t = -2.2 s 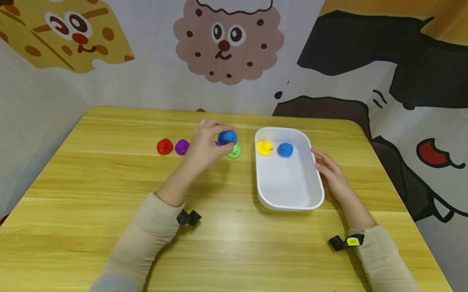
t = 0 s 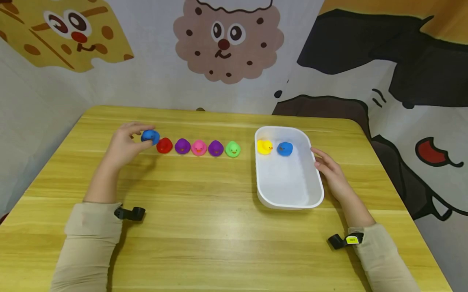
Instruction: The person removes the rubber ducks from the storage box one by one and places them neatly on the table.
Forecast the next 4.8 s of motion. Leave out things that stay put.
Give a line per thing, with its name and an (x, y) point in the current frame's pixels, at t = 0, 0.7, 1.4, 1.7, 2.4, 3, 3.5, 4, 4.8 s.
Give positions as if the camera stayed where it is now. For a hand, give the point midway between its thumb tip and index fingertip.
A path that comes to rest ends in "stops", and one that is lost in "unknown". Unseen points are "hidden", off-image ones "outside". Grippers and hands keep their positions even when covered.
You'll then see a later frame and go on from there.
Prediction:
blue rubber duck: (150, 137) (148, 143) stops
left hand: (154, 134) (151, 140) (151, 144) (151, 145) (149, 137) (173, 127) (220, 133) (249, 140) (269, 143)

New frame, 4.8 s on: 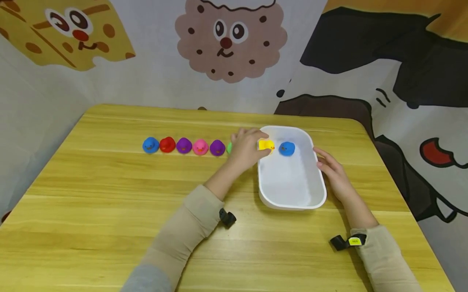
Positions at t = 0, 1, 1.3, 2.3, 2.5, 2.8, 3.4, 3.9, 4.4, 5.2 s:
yellow rubber duck: (266, 146) (270, 145) (270, 145) (270, 140) (268, 137) (263, 136) (239, 134) (208, 134) (169, 136) (140, 139)
left hand: (271, 143) (274, 145) (274, 143) (276, 137) (275, 135) (270, 133) (243, 131) (209, 132) (169, 133) (140, 135)

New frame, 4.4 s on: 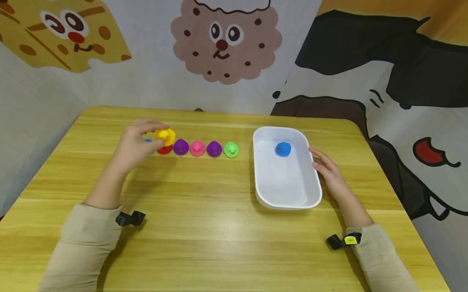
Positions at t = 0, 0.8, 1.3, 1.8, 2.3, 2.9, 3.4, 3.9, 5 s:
yellow rubber duck: (165, 137) (136, 141) (128, 143) (128, 146) stops
left hand: (166, 134) (136, 137) (126, 138) (127, 141) (128, 144) (123, 133) (154, 128) (207, 138) (282, 148)

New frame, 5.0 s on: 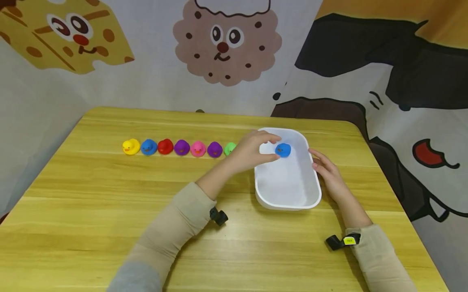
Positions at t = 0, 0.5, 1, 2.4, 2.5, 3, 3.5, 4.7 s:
blue rubber duck: (283, 150) (283, 150) (284, 150) (286, 150) (286, 148) (288, 142) (282, 138) (225, 134)
left hand: (281, 148) (290, 146) (289, 143) (289, 145) (289, 144) (291, 138) (285, 134) (227, 132)

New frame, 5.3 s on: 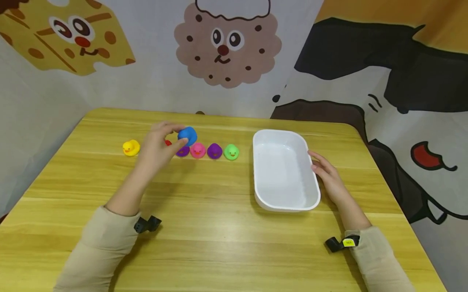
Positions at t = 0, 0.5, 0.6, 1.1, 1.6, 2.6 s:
blue rubber duck: (187, 136) (159, 137) (153, 137) (131, 136) (112, 138) (111, 145)
left hand: (186, 134) (157, 134) (151, 134) (127, 133) (107, 134) (105, 140)

